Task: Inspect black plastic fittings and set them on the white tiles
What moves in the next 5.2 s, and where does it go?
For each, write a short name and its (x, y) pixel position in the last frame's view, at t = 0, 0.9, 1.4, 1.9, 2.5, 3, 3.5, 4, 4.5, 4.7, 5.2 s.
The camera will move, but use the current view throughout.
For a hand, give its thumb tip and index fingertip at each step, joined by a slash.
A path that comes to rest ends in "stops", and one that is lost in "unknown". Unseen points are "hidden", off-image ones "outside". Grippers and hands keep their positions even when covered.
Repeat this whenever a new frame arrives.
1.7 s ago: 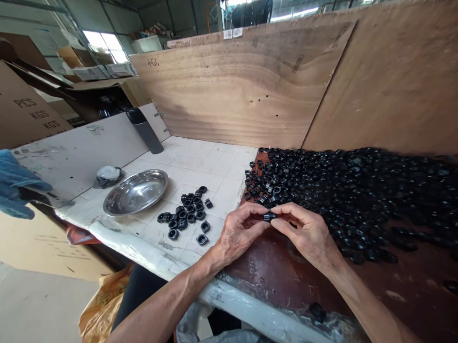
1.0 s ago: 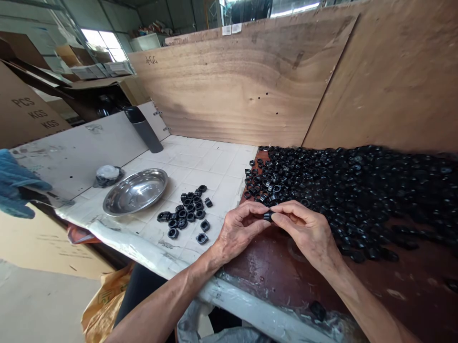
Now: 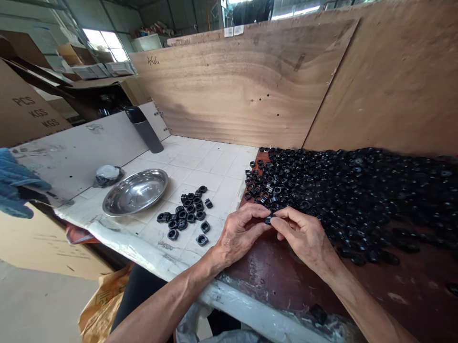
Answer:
left hand: (271, 227)/(271, 218) (271, 224)/(271, 215) (270, 227)/(272, 216) (269, 225)/(271, 214) (271, 226)/(273, 216) (270, 222)/(270, 214) stops
right hand: (272, 219)/(273, 227) (275, 215)/(273, 219) (277, 215)/(273, 208) (274, 217)/(282, 238) (273, 214)/(279, 234) (275, 220)/(268, 220) (271, 218)/(271, 215) (275, 221)/(267, 217) (276, 221)/(270, 219) (277, 216)/(275, 202) (277, 217)/(277, 230)

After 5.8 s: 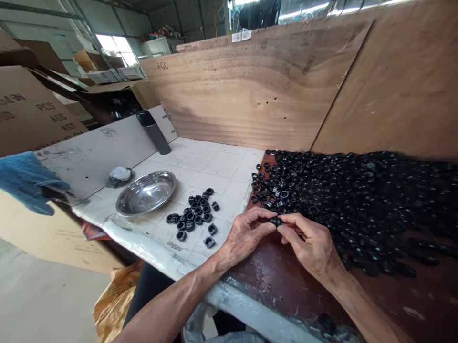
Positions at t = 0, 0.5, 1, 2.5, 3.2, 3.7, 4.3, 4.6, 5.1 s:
black plastic fitting: (276, 221) (278, 224) (278, 218) (223, 213) stops
black plastic fitting: hidden hidden hidden (293, 237) (277, 231) (271, 228) stops
left hand: (277, 225)/(278, 218) (281, 228)/(278, 219) (279, 227)/(277, 217) (264, 235)/(269, 227) (273, 237)/(268, 224) (272, 236)/(265, 222) (273, 237)/(269, 226) stops
right hand: (281, 225)/(278, 225) (283, 220)/(283, 232) (282, 222)/(281, 224) (297, 242)/(293, 243) (276, 235)/(276, 230) (278, 230)/(271, 224) (277, 229)/(274, 221) (280, 230)/(274, 236) (278, 230)/(276, 227)

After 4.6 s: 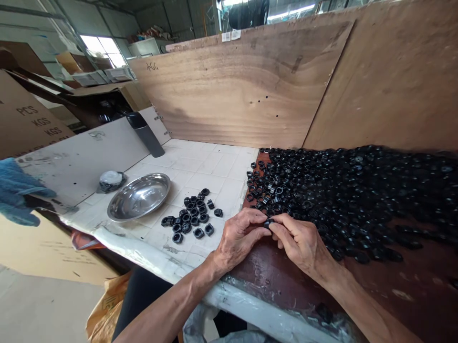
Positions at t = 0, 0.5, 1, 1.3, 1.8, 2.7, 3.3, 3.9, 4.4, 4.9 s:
black plastic fitting: (268, 223) (268, 221) (268, 265) (268, 265) hidden hidden hidden hidden hidden hidden
black plastic fitting: hidden hidden (267, 221) (253, 218) (261, 217) (269, 221) stops
left hand: (269, 234)/(267, 222) (269, 231)/(266, 219) (269, 229)/(265, 219) (257, 223)/(257, 215) (265, 223)/(260, 213) (268, 227)/(262, 216) (270, 228)/(263, 218) stops
right hand: (275, 224)/(270, 231) (274, 225)/(271, 222) (273, 223)/(269, 232) (265, 258)/(273, 255) (273, 236)/(264, 231) (274, 227)/(273, 221) (273, 225)/(270, 219) (271, 225)/(269, 224) (272, 223)/(270, 212) (273, 222)/(271, 228)

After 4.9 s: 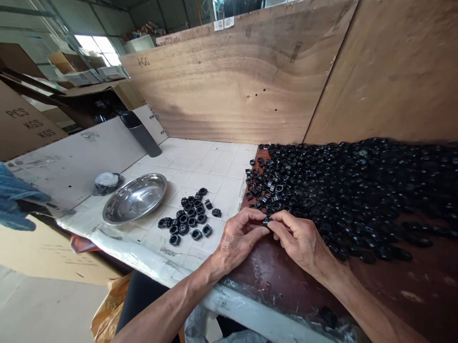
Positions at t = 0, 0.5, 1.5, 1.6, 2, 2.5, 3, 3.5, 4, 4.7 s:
black plastic fitting: (266, 222) (266, 221) (266, 219) (265, 221) (266, 218) (268, 228) (237, 225) (208, 222) stops
black plastic fitting: (328, 316) (328, 316) (328, 316) (328, 316) (328, 316) (328, 316) (328, 316) (313, 247) hidden hidden
black plastic fitting: hidden hidden hidden hidden hidden hidden hidden hidden (287, 232) (278, 225)
left hand: (268, 229)/(265, 220) (269, 228)/(264, 218) (270, 226)/(264, 217) (269, 226)/(264, 217) (270, 227)/(264, 216) (264, 236)/(274, 228) (239, 234)/(241, 235) (280, 244)/(285, 227) (263, 226)/(269, 223) (266, 229)/(267, 221)
right hand: (273, 223)/(271, 229) (274, 222)/(270, 226) (270, 223)/(270, 226) (270, 223)/(272, 231) (271, 222)/(271, 224) (271, 221)/(277, 236) (326, 307)/(329, 321) (298, 236)/(298, 234) (287, 238)/(284, 235) (283, 229)/(280, 224)

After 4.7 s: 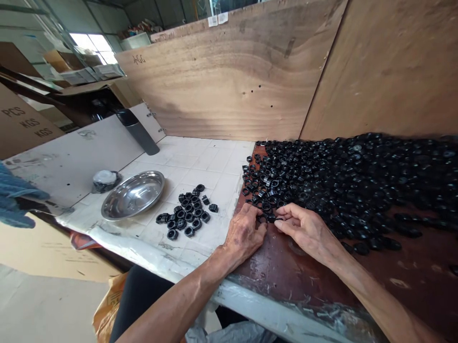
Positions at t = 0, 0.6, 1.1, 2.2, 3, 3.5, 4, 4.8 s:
black plastic fitting: (273, 218) (268, 218) (270, 215) (267, 215) (271, 219) (239, 218) (216, 217) (216, 217)
black plastic fitting: hidden hidden hidden hidden hidden hidden (281, 221) (273, 211)
left hand: (261, 223)/(263, 215) (269, 226)/(269, 212) (273, 229)/(272, 217) (272, 224)/(270, 211) (274, 229)/(273, 217) (220, 221)/(222, 219) (263, 211)/(266, 214) (270, 219)/(272, 208)
right hand: (277, 221)/(275, 217) (274, 219)/(272, 216) (275, 219)/(273, 207) (280, 216)/(290, 239) (273, 219)/(275, 224) (279, 225)/(281, 223) (279, 223)/(278, 221) (278, 213)/(275, 208)

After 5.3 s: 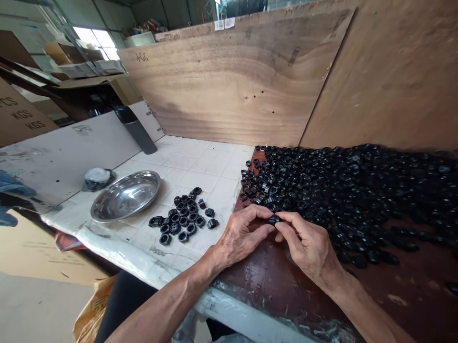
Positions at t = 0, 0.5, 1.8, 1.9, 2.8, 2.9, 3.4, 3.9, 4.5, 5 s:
black plastic fitting: (273, 220) (272, 220) (272, 218) (272, 218) hidden hidden hidden (209, 219) stops
black plastic fitting: hidden hidden hidden hidden hidden hidden hidden (267, 225) (269, 215) (251, 214)
black plastic fitting: hidden hidden hidden hidden hidden hidden hidden (293, 235) (281, 233) (282, 237)
left hand: (272, 228)/(272, 219) (273, 226)/(272, 219) (272, 224)/(271, 215) (271, 224)/(271, 216) (246, 219)/(250, 209) (247, 218)/(251, 209) (221, 221)/(226, 227) (267, 226)/(267, 231) (270, 216)/(267, 215) (255, 221)/(256, 212)
right hand: (282, 223)/(275, 221) (279, 223)/(273, 219) (275, 225)/(285, 240) (277, 223)/(280, 230) (284, 230)/(276, 228) (296, 225)/(301, 233) (302, 243)/(310, 251) (302, 241)/(298, 237) (281, 243)/(271, 231) (281, 243)/(273, 228)

